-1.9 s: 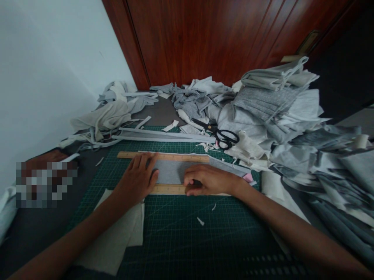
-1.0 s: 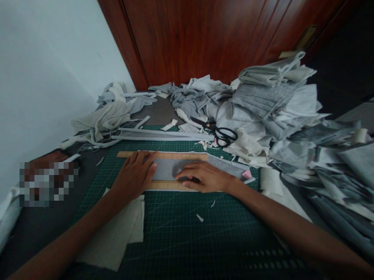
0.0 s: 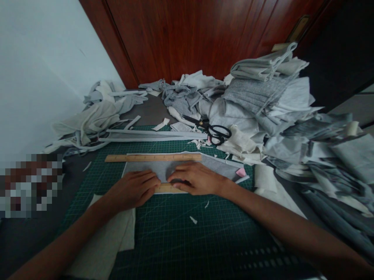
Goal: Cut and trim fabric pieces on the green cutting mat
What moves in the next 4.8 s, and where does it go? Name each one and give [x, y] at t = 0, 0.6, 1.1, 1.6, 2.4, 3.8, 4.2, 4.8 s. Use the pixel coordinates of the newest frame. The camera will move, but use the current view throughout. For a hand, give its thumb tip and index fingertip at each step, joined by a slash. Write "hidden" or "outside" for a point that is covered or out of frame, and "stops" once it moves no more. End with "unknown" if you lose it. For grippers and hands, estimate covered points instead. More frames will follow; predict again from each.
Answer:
black scissors: [209, 128] [209, 128] [209, 128] [209, 128] [209, 128] [205, 123] [173, 143] [167, 145]
left hand: [154, 183]/[157, 187] [159, 184]/[161, 187] [152, 177]/[165, 169] [155, 177]/[166, 161] stops
right hand: [173, 187]/[169, 184] [173, 185]/[169, 185] [183, 168]/[175, 164] [183, 167]/[174, 163] [183, 166]/[174, 162] [197, 123]/[201, 128] [164, 143]/[170, 148] [159, 143]/[159, 143]

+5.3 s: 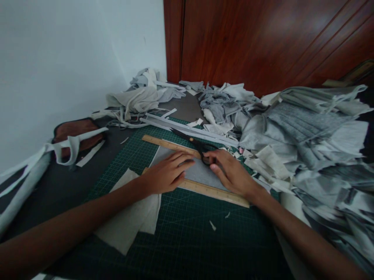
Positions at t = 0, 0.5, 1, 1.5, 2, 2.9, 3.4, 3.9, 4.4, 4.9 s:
pink tailor's chalk: [267, 193] [267, 193] [267, 193] [267, 193] [267, 193] [270, 196] [246, 195] [191, 170] [191, 167] [165, 159]
left hand: [185, 173]/[197, 165] [183, 171]/[184, 174] [181, 167]/[188, 169] [180, 175]/[180, 181] [181, 177]/[180, 182] [172, 188]/[182, 181] [173, 191]/[182, 182] [162, 180]/[174, 182] [161, 175]/[160, 160] [163, 176]/[157, 152]
right hand: [211, 166]/[203, 158] [216, 189]/[210, 185] [216, 189]/[211, 187] [215, 195]/[213, 193] [214, 197]/[213, 192] [269, 199]/[259, 191] [245, 195]/[238, 199] [190, 171]/[186, 176] [191, 168]/[182, 163] [164, 160]/[164, 162]

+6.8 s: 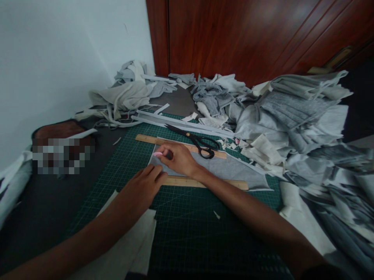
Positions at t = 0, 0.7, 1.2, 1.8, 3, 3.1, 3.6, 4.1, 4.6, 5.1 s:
pink tailor's chalk: [158, 154] [163, 150] [167, 153] [175, 159] [176, 163] [174, 166] [163, 158] [165, 155] [161, 155] [158, 155]
right hand: [157, 155]/[157, 157] [161, 154]/[160, 153] [166, 156]/[166, 157] [174, 163]/[173, 163] [175, 167]/[172, 167] [174, 169]/[171, 169] [163, 161]/[160, 164] [164, 156]/[163, 159] [159, 156]/[160, 160] [155, 157]/[156, 160]

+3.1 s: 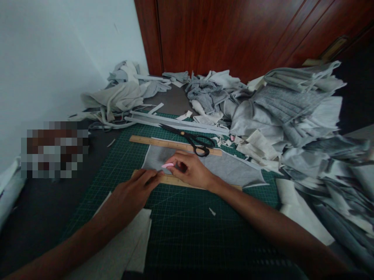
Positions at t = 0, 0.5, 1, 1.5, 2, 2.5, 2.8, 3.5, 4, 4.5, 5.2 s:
pink tailor's chalk: [168, 166] [157, 159] [159, 155] [155, 155] [152, 156] [152, 156] [152, 157] [156, 157] [159, 158] [163, 157] [170, 158]
left hand: [145, 184]/[163, 177] [157, 181]/[162, 177] stops
right hand: [168, 168]/[165, 169] [157, 161]/[154, 164] [158, 156]/[157, 159] [153, 157]/[154, 160] [149, 158]/[151, 161] [150, 157]/[152, 161] [152, 158]/[152, 161] [156, 158]/[156, 162] [160, 158]/[160, 162] [164, 159]/[164, 162] [170, 159]/[170, 162]

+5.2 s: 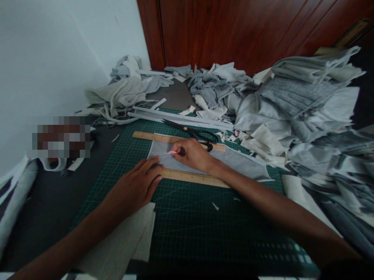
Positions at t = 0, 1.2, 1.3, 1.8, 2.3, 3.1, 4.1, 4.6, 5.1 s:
pink tailor's chalk: [172, 152] [181, 154] [181, 153] [175, 153] [185, 147] [181, 153] [197, 156] [209, 158] [216, 160]
right hand: [172, 154]/[172, 157] [181, 155]/[182, 158] [181, 155]/[182, 158] [175, 154]/[176, 157] [182, 150]/[183, 152] [180, 155]/[182, 158] [196, 158]/[197, 160] [208, 160]/[209, 162] [215, 162]/[217, 165]

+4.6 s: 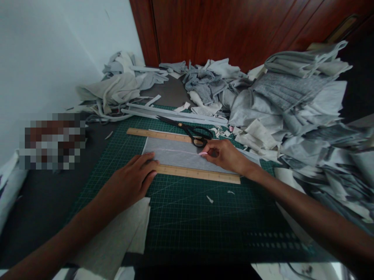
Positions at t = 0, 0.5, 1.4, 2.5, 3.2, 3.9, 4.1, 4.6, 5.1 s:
pink tailor's chalk: [203, 153] [211, 155] [230, 158] [246, 159] [217, 146] [220, 145] [233, 143] [250, 157] [245, 159]
right hand: [202, 155]/[203, 157] [209, 157]/[211, 160] [229, 160]/[231, 162] [244, 163]/[245, 165] [227, 146]/[224, 146] [218, 146]/[219, 145] [229, 146]/[229, 146] [249, 159]/[245, 159] [244, 161]/[241, 161]

